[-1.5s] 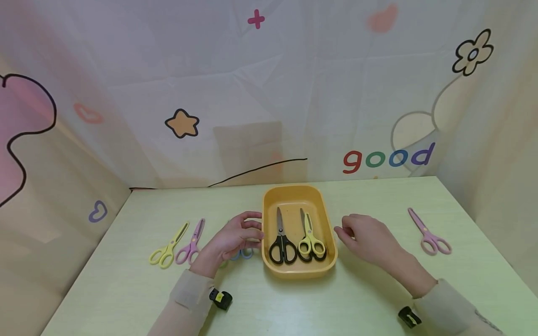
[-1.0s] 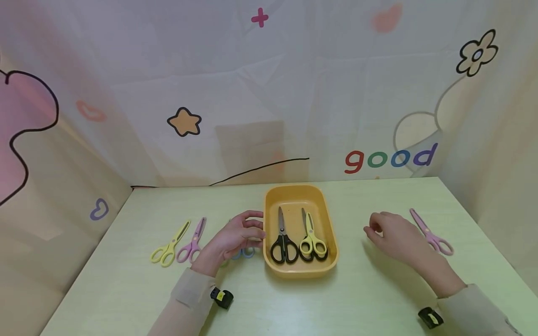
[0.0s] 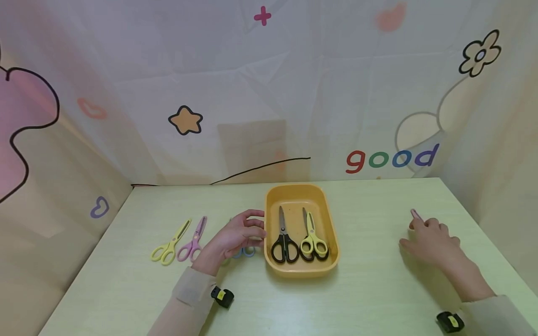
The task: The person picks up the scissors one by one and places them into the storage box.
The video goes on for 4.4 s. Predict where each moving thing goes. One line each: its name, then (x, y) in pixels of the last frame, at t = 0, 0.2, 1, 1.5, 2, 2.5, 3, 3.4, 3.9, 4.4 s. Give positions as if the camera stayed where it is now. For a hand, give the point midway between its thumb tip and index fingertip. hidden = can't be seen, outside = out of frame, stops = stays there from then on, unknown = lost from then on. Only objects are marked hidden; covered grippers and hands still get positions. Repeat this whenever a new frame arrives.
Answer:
pink scissors: (425, 229) (425, 228) (398, 227) (384, 226) (385, 228) (383, 226) (369, 216) (348, 209) (321, 211) (309, 217)
right hand: (400, 230) (403, 233) (383, 232) (371, 236) (370, 234) (366, 237) (356, 229) (338, 225) (314, 228) (303, 232)

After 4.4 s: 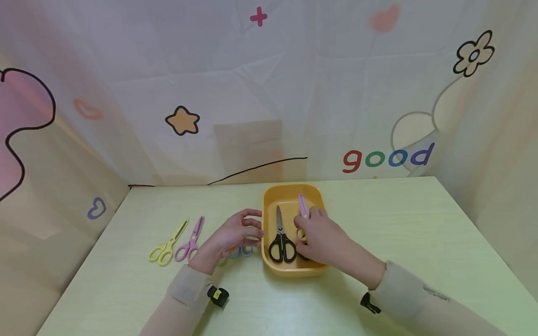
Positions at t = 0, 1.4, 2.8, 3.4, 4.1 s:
pink scissors: (306, 217) (307, 228) (308, 232) stops
left hand: (267, 220) (267, 220) (268, 219) (265, 220) (257, 233)
right hand: (300, 231) (300, 235) (325, 214) stops

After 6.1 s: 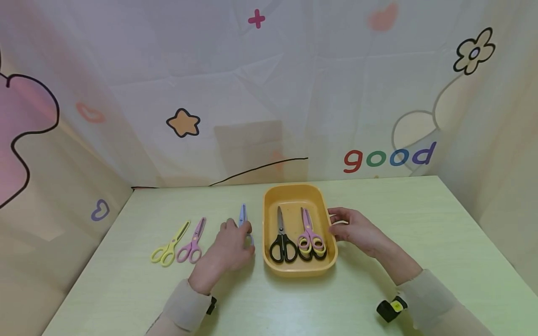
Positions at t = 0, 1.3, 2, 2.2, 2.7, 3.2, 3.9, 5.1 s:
blue scissors: (243, 227) (262, 213) (283, 220) (285, 225) (285, 233) stops
left hand: (256, 236) (275, 224) (295, 232) (296, 237) (294, 242) (296, 242) (296, 234) (243, 243)

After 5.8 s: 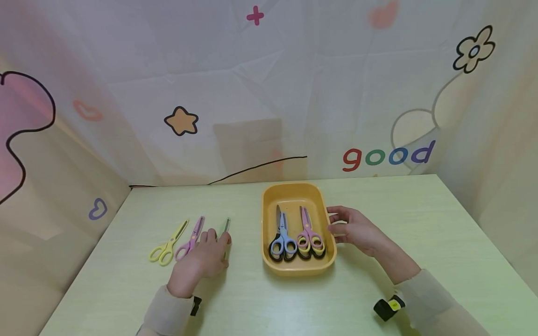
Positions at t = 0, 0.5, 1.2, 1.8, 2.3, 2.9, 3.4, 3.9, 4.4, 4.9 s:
green scissors: (222, 237) (222, 237) (223, 236) (228, 224) (246, 217) (268, 215) (282, 216) (283, 224) (282, 228) (281, 229)
left hand: (234, 248) (233, 248) (236, 246) (245, 231) (260, 225) (282, 228) (292, 229) (295, 233) stops

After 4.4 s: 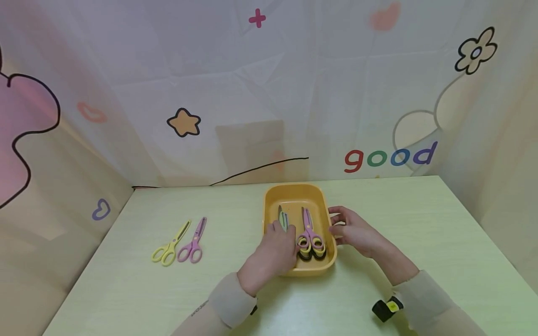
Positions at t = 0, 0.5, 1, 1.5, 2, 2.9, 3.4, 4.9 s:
pink scissors: (195, 242) (195, 242) (195, 242) (195, 242) (195, 242) (196, 238) (198, 236) (209, 230)
left hand: (295, 234) (297, 234) (290, 233) (274, 229) (244, 230) (212, 246) (213, 243) (224, 234)

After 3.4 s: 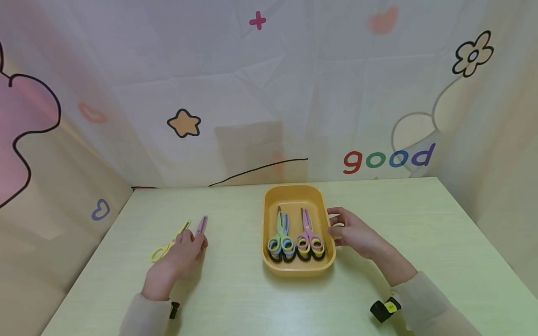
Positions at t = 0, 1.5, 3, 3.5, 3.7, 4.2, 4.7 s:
pink scissors: (198, 236) (209, 230) (253, 217) (273, 213) (279, 215) (285, 220) (283, 229)
left hand: (212, 244) (223, 235) (266, 227) (285, 227) (289, 230) (294, 232) (292, 238)

